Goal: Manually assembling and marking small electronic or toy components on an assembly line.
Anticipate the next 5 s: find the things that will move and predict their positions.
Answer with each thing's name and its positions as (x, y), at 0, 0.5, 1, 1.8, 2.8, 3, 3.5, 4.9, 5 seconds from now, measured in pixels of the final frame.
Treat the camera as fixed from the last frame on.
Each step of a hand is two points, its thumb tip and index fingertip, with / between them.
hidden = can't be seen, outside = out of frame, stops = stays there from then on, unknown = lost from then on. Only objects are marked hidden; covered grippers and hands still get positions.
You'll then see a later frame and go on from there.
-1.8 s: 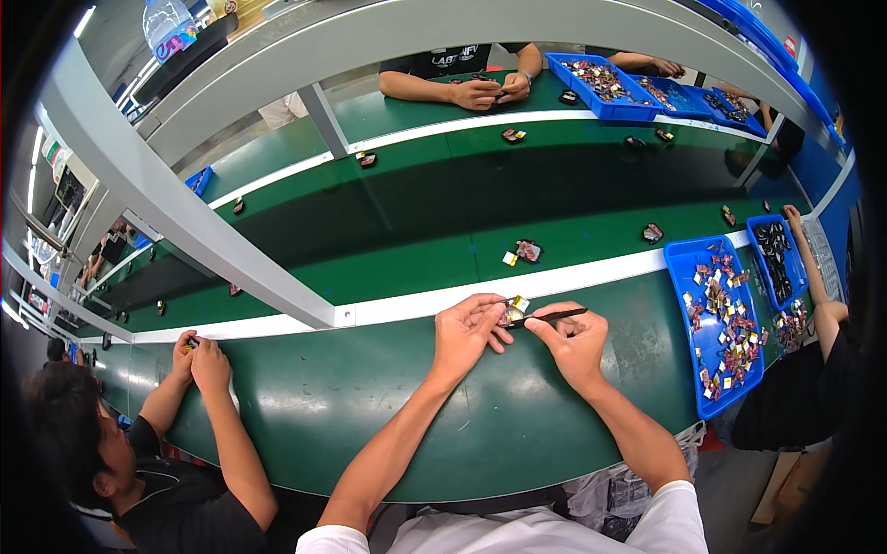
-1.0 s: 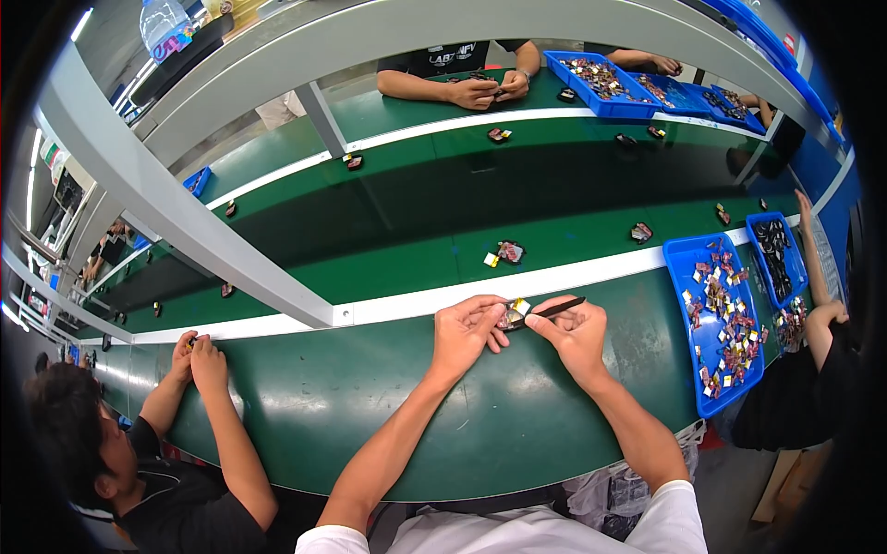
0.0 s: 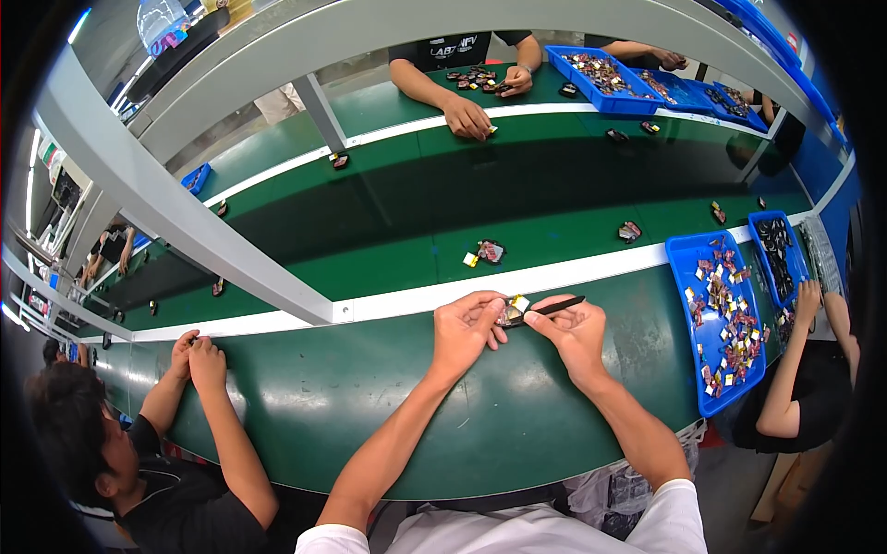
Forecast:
black tweezers: (553, 307) (544, 323) (543, 322) (540, 322) (544, 311) (543, 302) (535, 304) stops
small black casing with circuit board and battery: (511, 312) (510, 313) (512, 313) (514, 309) (482, 272) (473, 236) (419, 236) stops
left hand: (500, 303)/(506, 298) (495, 301)/(505, 298) (499, 302)/(506, 299) (503, 302)/(507, 296) (486, 269)/(486, 266) (480, 231)/(477, 230) (532, 219)/(529, 219) (527, 235)/(514, 248) (525, 234)/(514, 245)

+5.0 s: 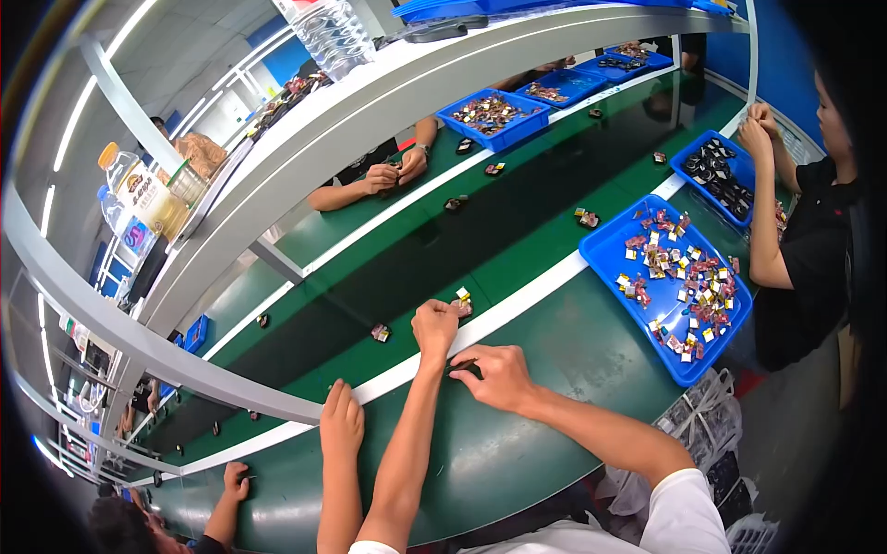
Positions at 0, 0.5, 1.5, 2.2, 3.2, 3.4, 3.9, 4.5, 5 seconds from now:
black tweezers: (464, 366) (475, 354) (488, 353) (484, 357) (484, 354) (481, 357) (483, 361) (483, 367) (480, 368)
small black casing with circuit board and battery: (460, 306) (423, 346) (427, 382) (431, 383) (438, 381) stops
left hand: (453, 302)/(449, 315) (417, 342)/(422, 344) (441, 375)/(440, 369) (447, 378)/(445, 370) (441, 376)/(451, 366) stops
right hand: (456, 371)/(459, 362) (464, 365)/(476, 363) (476, 369)/(479, 359) (473, 371)/(477, 362) (472, 368)/(475, 360) (469, 371)/(470, 363) (469, 375)/(471, 368) (467, 378)/(476, 380) (463, 379)/(465, 373)

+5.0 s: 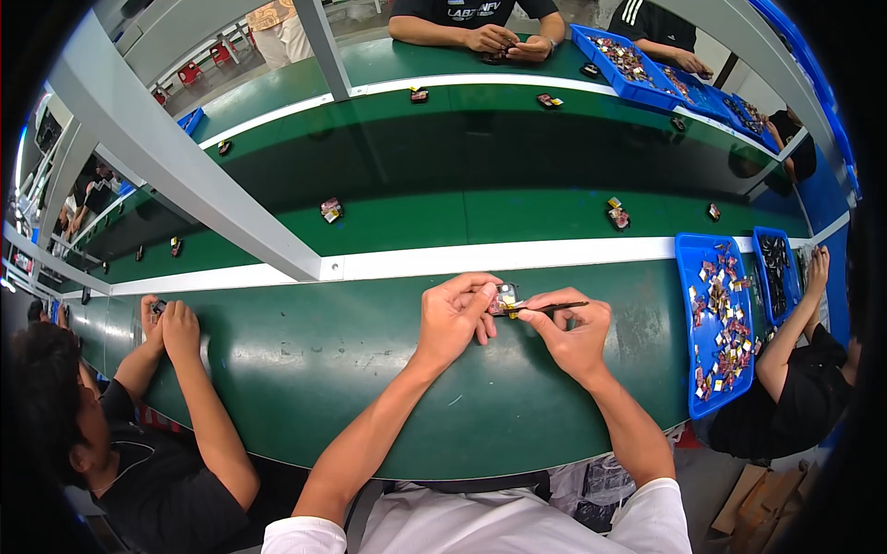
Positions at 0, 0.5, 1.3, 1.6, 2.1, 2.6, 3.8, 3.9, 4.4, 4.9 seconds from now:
black tweezers: (553, 306) (549, 305) (542, 315) (535, 310) (542, 281) (562, 285) (572, 279) (562, 284) (541, 309) (535, 311)
small black casing with circuit board and battery: (503, 299) (502, 300) (502, 301) (495, 291) (424, 208) stops
left hand: (490, 287)/(500, 284) (490, 286)/(499, 286) (497, 298)/(500, 286) (488, 286)/(487, 275) (429, 210)/(413, 191) (518, 299)/(521, 294) (631, 471)/(615, 462) (629, 468)/(611, 461) (186, 313)/(185, 330) (556, 405)/(551, 405)
right hand: (526, 309)/(533, 304) (524, 312)/(531, 305) (517, 316)/(523, 313) (520, 309)/(529, 306) (526, 285)/(538, 287) (541, 293)/(550, 286) (557, 284)/(565, 277) (545, 289)/(554, 283) (525, 309)/(535, 311) (522, 310)/(534, 303)

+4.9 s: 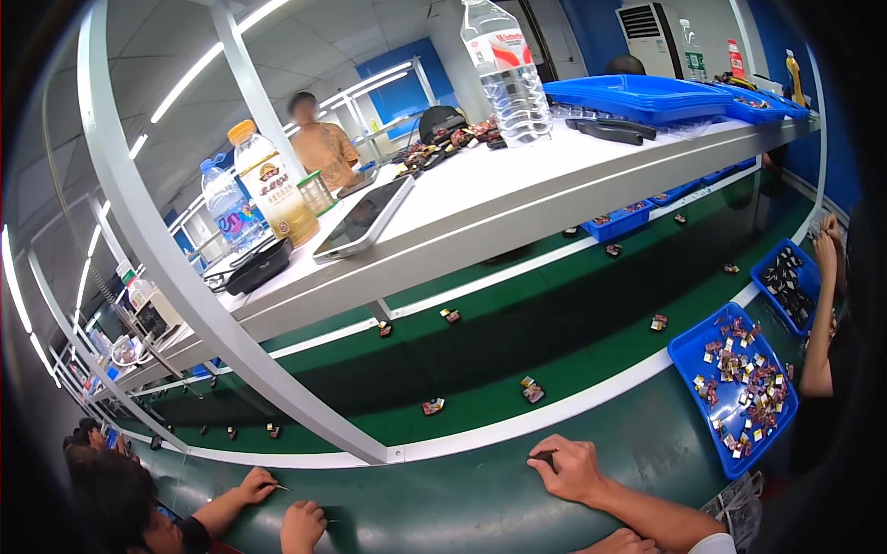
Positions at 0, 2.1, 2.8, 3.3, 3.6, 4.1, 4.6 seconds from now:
black tweezers: (542, 457) (545, 443) (553, 433) (551, 433) (550, 432) (554, 423) (546, 429)
left hand: (610, 524)/(604, 526) (618, 532)/(618, 530) outside (654, 553)/(641, 553) outside/(638, 553) (516, 375)/(413, 304) (523, 340)/(520, 330)
right hand: (532, 459)/(539, 452) (521, 452)/(529, 446) (541, 442)/(547, 438) (541, 443)/(546, 437) (539, 440)/(545, 433) stops

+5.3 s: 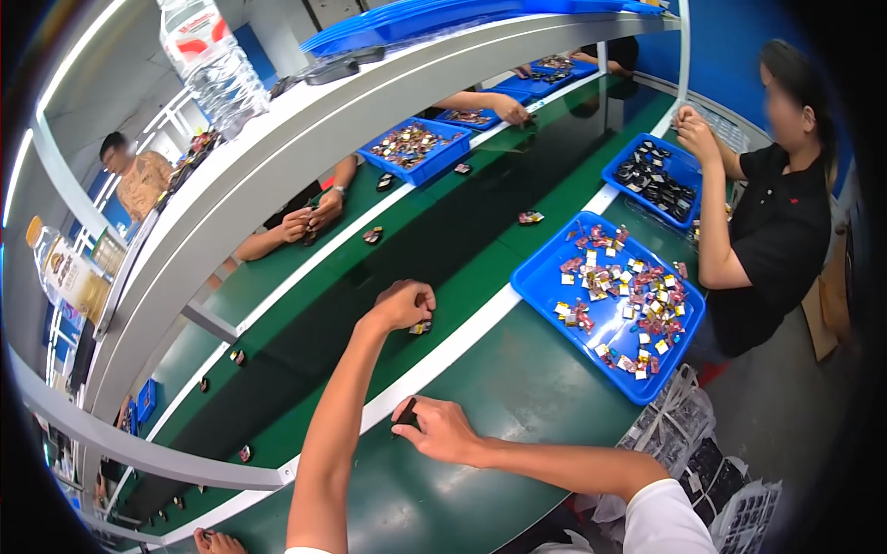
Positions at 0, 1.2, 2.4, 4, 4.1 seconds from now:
black tweezers: (405, 414) (437, 372) (433, 397) stops
small black casing with circuit board and battery: (420, 324) (371, 420) (396, 419) stops
left hand: (428, 316)/(429, 308) (374, 415)/(375, 407) (393, 422)/(394, 410) stops
right hand: (398, 426)/(402, 415) (424, 382)/(427, 376) (419, 411)/(422, 402) (425, 413)/(425, 404) (427, 414)/(426, 404)

